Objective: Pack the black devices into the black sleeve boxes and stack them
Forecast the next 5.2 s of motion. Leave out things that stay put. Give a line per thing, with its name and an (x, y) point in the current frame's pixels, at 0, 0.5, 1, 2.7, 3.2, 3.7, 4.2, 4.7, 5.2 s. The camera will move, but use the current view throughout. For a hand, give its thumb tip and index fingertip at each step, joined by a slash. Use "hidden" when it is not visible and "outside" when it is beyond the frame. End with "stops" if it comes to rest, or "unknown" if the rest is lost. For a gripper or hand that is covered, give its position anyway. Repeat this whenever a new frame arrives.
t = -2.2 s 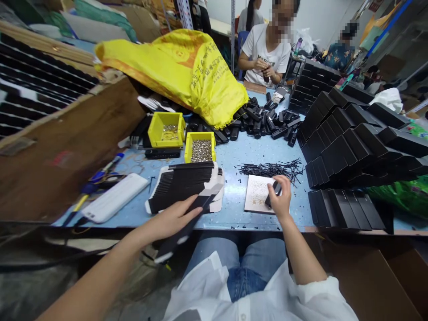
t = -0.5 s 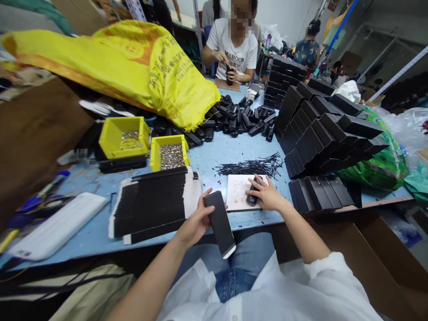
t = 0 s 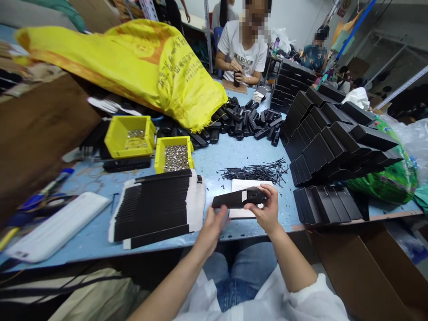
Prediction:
black sleeve box: (229, 201) (216, 206) (222, 210) hidden hidden hidden hidden hidden hidden
black oblong device: hidden hidden hidden (273, 135) (279, 134) (272, 142) (248, 193) (251, 198) (251, 200)
left hand: (229, 206)/(223, 198) (225, 212)/(211, 194) (228, 214)/(223, 201) unknown
right hand: (243, 208)/(254, 186) (229, 166)/(228, 166) (229, 199)/(230, 195) (269, 140)/(271, 139) (275, 143)/(282, 137) (266, 148)/(271, 142) (260, 177)/(263, 178) (264, 181)/(267, 182) (265, 184)/(267, 185)

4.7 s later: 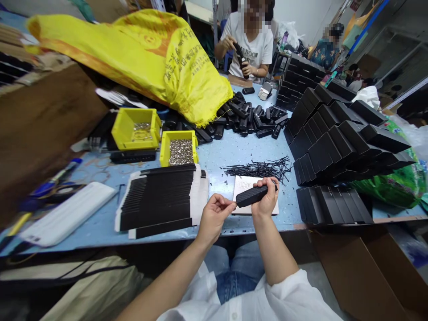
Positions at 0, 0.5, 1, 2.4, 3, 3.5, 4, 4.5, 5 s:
black oblong device: (254, 194) (254, 196) (249, 201) (262, 196) (263, 196) (263, 196) (276, 194) (220, 199) hidden
black sleeve box: (163, 227) (163, 227) (163, 227) (169, 220) (220, 221) (220, 227) (220, 214) (220, 204) (218, 203)
left hand: (235, 204)/(223, 205) (235, 207)/(223, 208) (231, 212)/(225, 213) (166, 227)/(174, 215) (221, 226)/(226, 213) (237, 223)/(221, 186) unknown
right hand: (268, 179)/(271, 180) (269, 181)/(270, 182) (261, 185)/(265, 184) (253, 199)/(252, 194) (238, 203)/(232, 199) (229, 211)/(222, 203) (269, 198)/(272, 186) (228, 171)/(224, 170) (239, 172)/(237, 166)

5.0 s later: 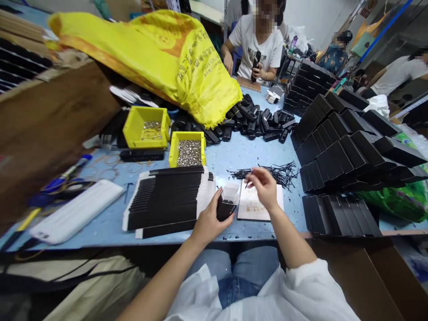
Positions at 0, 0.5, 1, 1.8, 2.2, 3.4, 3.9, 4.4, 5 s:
black oblong device: hidden hidden hidden (285, 190) (296, 199) (288, 198) (289, 200) (296, 197) (292, 199)
black sleeve box: (225, 207) (229, 210) (241, 214) (240, 176) (240, 176) (240, 176) (244, 174) (244, 187) (243, 207)
thin black cord: (249, 181) hidden hidden (264, 231) stops
left hand: (233, 212)/(221, 188) (233, 215)/(227, 197) (241, 222)/(241, 194) (243, 185)/(247, 174) (277, 211)/(275, 212) (253, 216)/(252, 210) (243, 182)/(242, 170) unknown
right hand: (248, 176)/(246, 170) (243, 193)/(239, 187) (251, 200)/(249, 195) (274, 189)/(276, 182) (298, 190)/(294, 189) (286, 193)/(289, 194) (286, 190)/(288, 192) (298, 185)/(297, 183) (291, 188)/(293, 188)

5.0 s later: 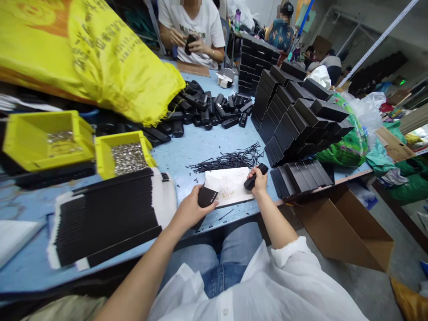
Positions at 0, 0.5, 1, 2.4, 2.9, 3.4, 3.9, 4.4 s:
black oblong device: (255, 177) (248, 178) (203, 196) hidden hidden hidden hidden hidden
black sleeve box: (207, 197) (203, 198) (199, 208) (213, 204) (327, 169) hidden hidden hidden
left hand: (218, 200)/(206, 187) (213, 205)/(202, 190) (209, 213)/(198, 198) (214, 198)/(197, 180) (290, 179)/(276, 174) (281, 182)/(272, 179) (197, 224)/(201, 223) (197, 222)/(199, 224)
right hand: (254, 167)/(257, 167) (244, 174)/(249, 172) (207, 196)/(209, 179) (210, 225)/(218, 184) (327, 170)/(331, 164) (328, 181)/(335, 172) (174, 138)/(177, 123) (165, 116)/(170, 107)

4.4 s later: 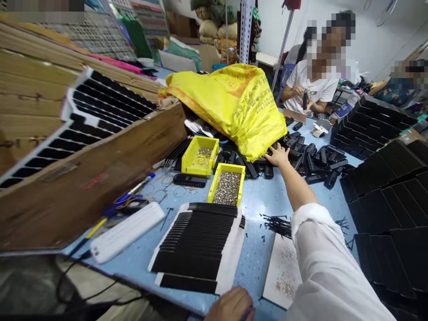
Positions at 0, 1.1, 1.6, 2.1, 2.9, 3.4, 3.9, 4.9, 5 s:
black oblong device: hidden hidden (291, 236) (316, 318) outside (318, 283) (328, 306) stops
black sleeve box: hidden hidden hidden hidden outside (174, 305) outside outside outside
black oblong device: hidden (255, 185) (275, 196) stops
left hand: (249, 309)/(250, 315) (251, 319)/outside unknown
right hand: (263, 155)/(269, 147) (253, 189)/(253, 175) (286, 235)/(291, 218) (310, 320)/(318, 309) outside/(333, 310) (326, 271)/(335, 262) outside outside/(284, 317) outside

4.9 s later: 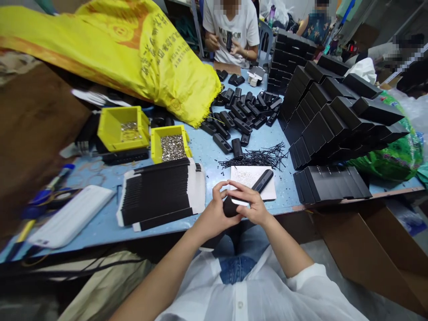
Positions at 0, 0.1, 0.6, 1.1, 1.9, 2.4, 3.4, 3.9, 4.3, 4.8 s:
black oblong device: (262, 182) (262, 182) (262, 182) (276, 182) (237, 174) (227, 173) hidden hidden hidden hidden
black sleeve box: (229, 209) (226, 213) (234, 208) (223, 185) (225, 196) (220, 184) (225, 195) (338, 174) (335, 179) (335, 179)
black oblong device: (237, 148) (237, 148) (237, 148) (237, 148) (237, 148) (237, 148) (237, 148) (237, 148) (235, 147) (250, 176)
left hand: (241, 213)/(232, 187) (241, 211)/(228, 181) (245, 212)/(233, 177) (213, 181)/(217, 180) (218, 198)/(215, 185) (228, 197)/(213, 173) (234, 200)/(218, 174) unknown
right hand: (235, 203)/(228, 190) (234, 204)/(227, 192) (243, 203)/(234, 191) (272, 184)/(279, 171) (246, 146)/(247, 147) (260, 151)/(260, 148) (227, 197)/(222, 185) (334, 181)/(345, 168) (233, 151)/(242, 140) (254, 166)/(252, 167)

